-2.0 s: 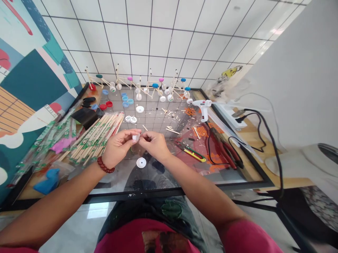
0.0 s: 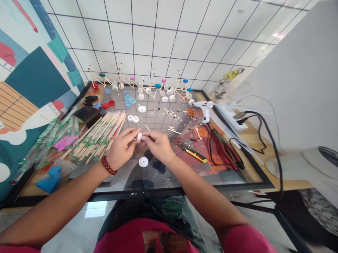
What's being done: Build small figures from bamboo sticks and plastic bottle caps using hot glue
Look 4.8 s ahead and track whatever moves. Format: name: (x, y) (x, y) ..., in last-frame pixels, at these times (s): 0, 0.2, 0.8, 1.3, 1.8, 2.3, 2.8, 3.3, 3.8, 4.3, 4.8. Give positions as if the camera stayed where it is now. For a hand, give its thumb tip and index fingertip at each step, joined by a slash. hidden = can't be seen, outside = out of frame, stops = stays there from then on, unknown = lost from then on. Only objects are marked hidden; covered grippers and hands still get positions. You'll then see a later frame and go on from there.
left hand: (140, 140)/(143, 132) (140, 141)/(144, 135) (141, 140)/(143, 135) (140, 133)/(141, 128) (140, 133)/(142, 134) (143, 136)/(139, 143) (138, 129)/(138, 134) (144, 139)/(140, 130) (142, 143)/(144, 134) (140, 132)/(139, 129) (144, 137)/(140, 129)
right hand: (141, 137)/(138, 142) (142, 138)/(140, 141) (140, 134)/(139, 138) (145, 125)/(146, 132) (137, 133)/(136, 133) (140, 137)/(144, 139) (141, 132)/(141, 137) (139, 133)/(139, 136) (139, 139)/(142, 143) (144, 129)/(143, 129) (141, 136)/(138, 140)

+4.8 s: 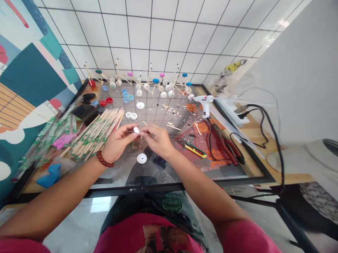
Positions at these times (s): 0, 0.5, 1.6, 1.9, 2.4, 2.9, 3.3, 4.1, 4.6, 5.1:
white plastic bottle cap: (136, 130) (135, 135) (124, 124) (120, 129) (124, 132) (129, 136) (125, 135) (128, 131) (130, 129) (126, 123)
white bottle cap with hole: (142, 158) (142, 158) (142, 158) (142, 158) (142, 160) (139, 136) (135, 133) (130, 125) (145, 124) (148, 126)
left hand: (141, 134)/(138, 126) (142, 135)/(139, 133) (123, 120)/(126, 120) (124, 123)/(123, 122) (142, 131)/(135, 136) (142, 142)/(138, 133) (142, 140)/(137, 131) (134, 128)/(135, 122) (136, 134)/(135, 122) (130, 122)/(129, 125)
right hand: (139, 133)/(136, 136) (138, 138)/(136, 141) (146, 134)/(140, 134) (141, 153)/(139, 150) (141, 157)/(141, 156) (139, 134)/(138, 135) (139, 136)/(136, 138) (133, 139)/(141, 139) (145, 122)/(146, 127) (146, 119)/(146, 125)

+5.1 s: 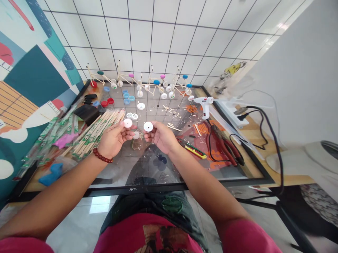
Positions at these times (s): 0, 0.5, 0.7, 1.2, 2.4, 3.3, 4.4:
white plastic bottle cap: (127, 123) (131, 129) (133, 131) (135, 137) hidden hidden hidden
white bottle cap with hole: (148, 126) (146, 126) (144, 128) (140, 136) (137, 134) (135, 133) (121, 127)
left hand: (131, 122)/(130, 125) (129, 126)/(131, 126) (136, 129)/(133, 130) (144, 141)/(144, 134) (143, 135)/(139, 144) (141, 131)/(136, 145) (126, 122)/(125, 132)
right hand: (147, 120)/(147, 126) (140, 129)/(145, 123) (138, 133)/(142, 124) (135, 140)/(136, 134) (138, 139)/(134, 136) (138, 136)/(134, 138) (137, 145)/(137, 147)

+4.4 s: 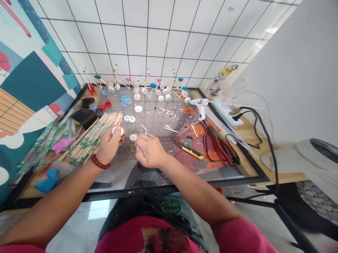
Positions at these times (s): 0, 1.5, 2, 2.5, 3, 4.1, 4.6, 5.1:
white bottle cap with hole: (118, 131) (121, 172) (121, 172) (121, 172) (128, 134) (131, 128) stops
white hot glue gun: (200, 105) (200, 105) (200, 105) (200, 105) (200, 105) (200, 105) (197, 103) (207, 94)
left hand: (123, 126)/(123, 135) (124, 132)/(123, 127) (123, 135)/(126, 130) (124, 160)/(124, 148) (130, 132)/(128, 126) (133, 129)/(132, 118) (131, 129)/(131, 120) (131, 132)/(132, 119)
right hand: (135, 148)/(134, 150) (142, 137)/(140, 139) (151, 133)/(145, 133) (154, 119)/(153, 121) (151, 137)/(148, 141) (201, 110)/(205, 110) (192, 108)/(199, 104) (194, 99)/(193, 97)

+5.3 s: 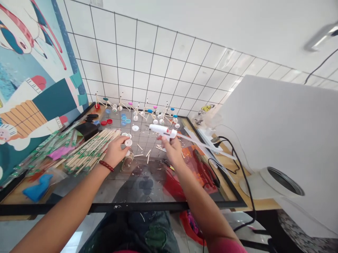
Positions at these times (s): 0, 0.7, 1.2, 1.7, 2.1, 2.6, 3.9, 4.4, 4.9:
white bottle cap with hole: (128, 143) (127, 146) (128, 146) (128, 141) (130, 139) (132, 141) (125, 137) (127, 140) (123, 136)
white hot glue gun: (165, 132) (145, 147) (145, 148) (156, 141) (153, 144) (150, 147) (164, 137) (183, 137) (182, 139)
left hand: (129, 146)/(130, 139) (131, 146)/(131, 142) (132, 147)/(132, 142) (130, 144)/(128, 138) (128, 136)/(129, 138) (131, 140)/(128, 139) (129, 139)/(124, 134) (132, 142)/(122, 137) (128, 136)/(122, 132)
right hand: (162, 137)/(160, 134) (144, 153)/(143, 149) (144, 154)/(142, 149) (153, 145)/(152, 143) (151, 148)/(148, 145) (148, 153)/(146, 147) (164, 140)/(163, 138) (179, 139)/(180, 138) (179, 148)/(184, 145)

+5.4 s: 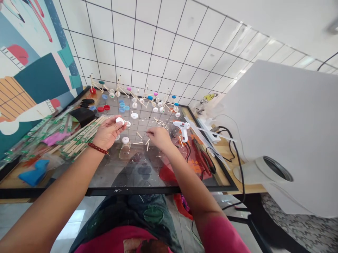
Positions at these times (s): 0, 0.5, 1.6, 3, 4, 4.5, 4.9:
white bottle cap with hole: (120, 121) (125, 124) (131, 131) (134, 133) (111, 116) (109, 125) (125, 133)
small white bottle cap: (126, 140) (126, 140) (126, 140) (126, 140) (126, 140) (126, 140) (137, 132)
short bamboo stick: (139, 135) (138, 129) (139, 133) hidden (115, 117) (114, 121) hidden
left hand: (126, 121)/(120, 118) (127, 121)/(125, 123) (134, 135)/(131, 127) (138, 138)/(134, 130) (120, 117)/(111, 115) (113, 117)/(112, 116) (131, 134)/(130, 127)
right hand: (148, 136)/(145, 137) (141, 131)/(137, 130) (137, 135)/(133, 133) (135, 137)/(131, 135) (134, 140)/(132, 139) (123, 146)/(126, 138) (138, 138)/(136, 131)

